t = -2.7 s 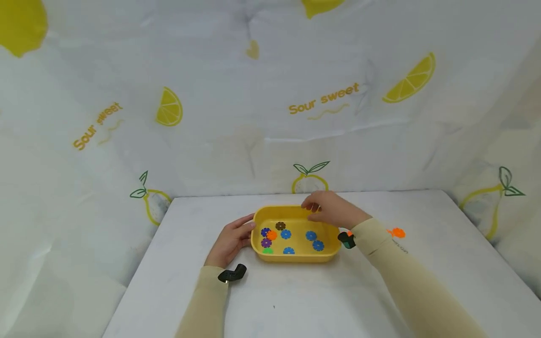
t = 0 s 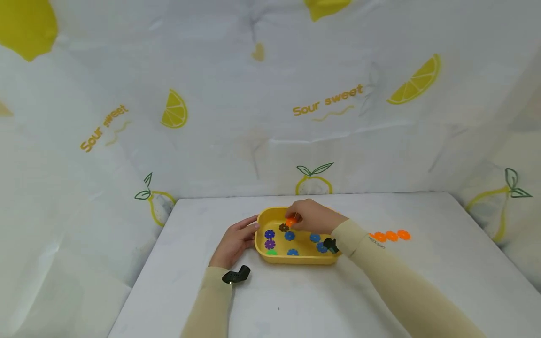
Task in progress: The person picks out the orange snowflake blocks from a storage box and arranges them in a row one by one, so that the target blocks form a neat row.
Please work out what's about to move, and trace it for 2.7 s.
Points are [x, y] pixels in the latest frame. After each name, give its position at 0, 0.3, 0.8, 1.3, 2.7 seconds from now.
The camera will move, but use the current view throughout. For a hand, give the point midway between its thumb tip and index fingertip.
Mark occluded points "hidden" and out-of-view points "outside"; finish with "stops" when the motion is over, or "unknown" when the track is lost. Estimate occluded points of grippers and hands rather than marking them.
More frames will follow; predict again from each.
orange snowflake block: [291, 222] [309, 214] [361, 217] [395, 223] [415, 230]
right hand: [295, 225] [314, 218] [367, 219] [401, 227] [422, 232]

